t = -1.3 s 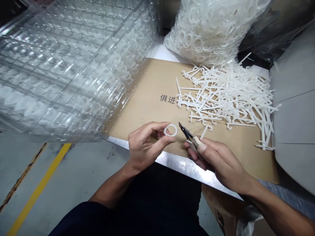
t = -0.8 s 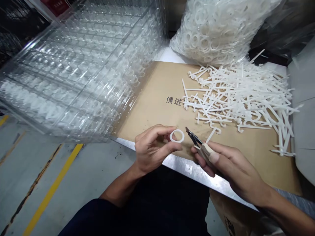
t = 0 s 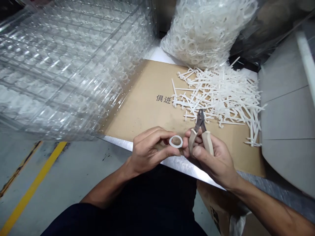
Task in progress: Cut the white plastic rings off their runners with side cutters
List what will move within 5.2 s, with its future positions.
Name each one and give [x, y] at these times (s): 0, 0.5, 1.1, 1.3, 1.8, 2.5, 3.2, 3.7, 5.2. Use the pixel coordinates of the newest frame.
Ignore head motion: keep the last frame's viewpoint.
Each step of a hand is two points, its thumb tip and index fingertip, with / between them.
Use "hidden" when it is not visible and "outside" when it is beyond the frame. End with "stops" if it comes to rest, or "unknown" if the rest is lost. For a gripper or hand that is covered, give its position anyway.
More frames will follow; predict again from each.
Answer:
side cutters with cream handles: [200, 131] [214, 144] [212, 139] [210, 136] [213, 131] [212, 139] stops
white plastic ring: [176, 142] [187, 145] [187, 148] [181, 146] [155, 148] [174, 182] [174, 189] [175, 198] [174, 203]
left hand: [181, 154]/[179, 139] [192, 155]/[187, 143] [191, 158]/[192, 140] [186, 159]/[184, 140] [160, 160]/[160, 140] [174, 212]/[177, 177] [177, 212]/[181, 186] [175, 220]/[181, 191] [177, 216]/[180, 195]
right hand: [192, 148]/[186, 137] [193, 149]/[199, 140] [193, 150]/[197, 138] [198, 151]/[198, 132] [208, 143]/[212, 123] [180, 182]/[170, 185] [183, 200]/[176, 187] [181, 200]/[175, 205] [181, 207]/[174, 210]

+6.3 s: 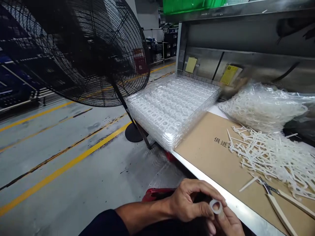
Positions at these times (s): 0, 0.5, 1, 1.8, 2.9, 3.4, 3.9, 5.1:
side cutters with cream handles: [277, 199] [277, 199] [277, 199] [277, 199] hidden [258, 140] hidden [253, 140]
white plastic ring: [216, 206] [176, 127] hidden hidden hidden hidden hidden hidden
left hand: [221, 220]/[223, 205] [175, 131]/[177, 124] [179, 118]/[181, 114] [175, 142]/[181, 135] outside outside outside outside

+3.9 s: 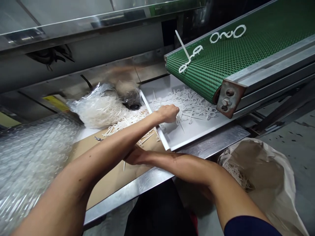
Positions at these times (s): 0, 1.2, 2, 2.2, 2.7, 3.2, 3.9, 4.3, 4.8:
side cutters with cream handles: hidden [96, 144] hidden hidden hidden [100, 171] [108, 148] [103, 151] [97, 171]
white plastic ring: hidden hidden hidden [173, 114] [159, 107] [64, 185] [97, 175] [94, 178] [81, 178]
white plastic runner: hidden hidden [184, 111] [184, 109] [171, 100] [72, 170] [105, 166] [103, 168] [94, 163]
white plastic ring: hidden hidden hidden [194, 110] [182, 102] [81, 155] [106, 162] [103, 162] [88, 157]
left hand: [173, 119]/[175, 118] [178, 118]/[178, 119] [176, 112]/[174, 112] [177, 114]/[173, 112] [161, 104]/[162, 102] [61, 178]/[66, 173] [94, 177]/[101, 170] [96, 179]/[95, 175] [87, 179]/[79, 175]

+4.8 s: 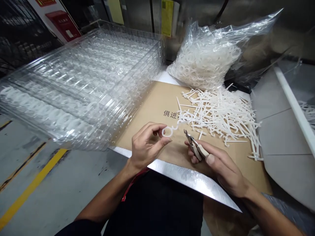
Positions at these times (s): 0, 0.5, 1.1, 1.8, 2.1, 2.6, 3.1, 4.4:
side cutters with cream handles: [195, 146] [191, 152] [190, 150] [190, 149] [190, 150] [189, 150] [190, 147] [190, 150]
white plastic ring: [167, 132] [169, 134] [170, 135] [171, 135] [171, 136] stops
white plastic runner: [178, 123] [184, 129] [188, 133] [189, 134] [190, 135] [190, 135] [216, 148] [216, 148]
white plastic ring: [187, 117] [192, 124] [194, 127] [194, 128] [196, 129] [196, 129] [212, 136] [212, 136]
left hand: [172, 137]/[167, 128] [175, 142]/[170, 129] [174, 140]/[173, 130] [174, 140]/[174, 130] [174, 141]/[174, 131] [174, 143]/[174, 131] [176, 144]/[172, 131] [176, 145]/[170, 133]
right hand: [207, 154]/[188, 143] [197, 156]/[182, 148] [194, 154]/[186, 159] [193, 153]/[187, 160] [193, 154]/[187, 160] [192, 156]/[187, 163] [193, 151]/[186, 160] [192, 152]/[190, 164]

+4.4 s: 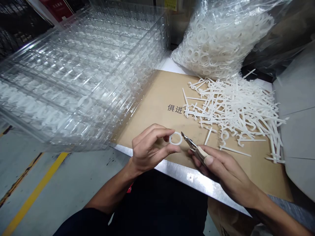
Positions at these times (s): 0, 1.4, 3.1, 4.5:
side cutters with cream handles: [197, 151] [198, 151] [206, 160] [266, 133]
white plastic ring: [176, 138] [176, 139] [91, 149] hidden
white plastic runner: [227, 149] [227, 149] [227, 149] [186, 144]
white plastic ring: [225, 134] [225, 134] [225, 134] [175, 142]
left hand: [182, 147]/[175, 133] [183, 150]/[175, 134] [99, 147]/[98, 142] [175, 145]/[179, 137]
right hand: [201, 154]/[198, 166] [202, 156]/[197, 166] [222, 173]/[198, 159] [273, 154]/[244, 127]

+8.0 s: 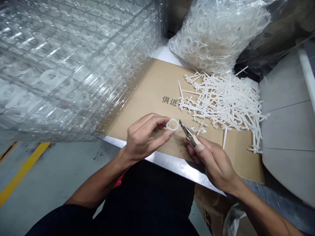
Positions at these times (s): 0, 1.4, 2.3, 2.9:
left hand: [173, 129]/[171, 123] [175, 134]/[171, 125] stops
right hand: [195, 142]/[186, 149] [198, 145]/[186, 145] [198, 146]/[185, 143] [199, 146]/[185, 142]

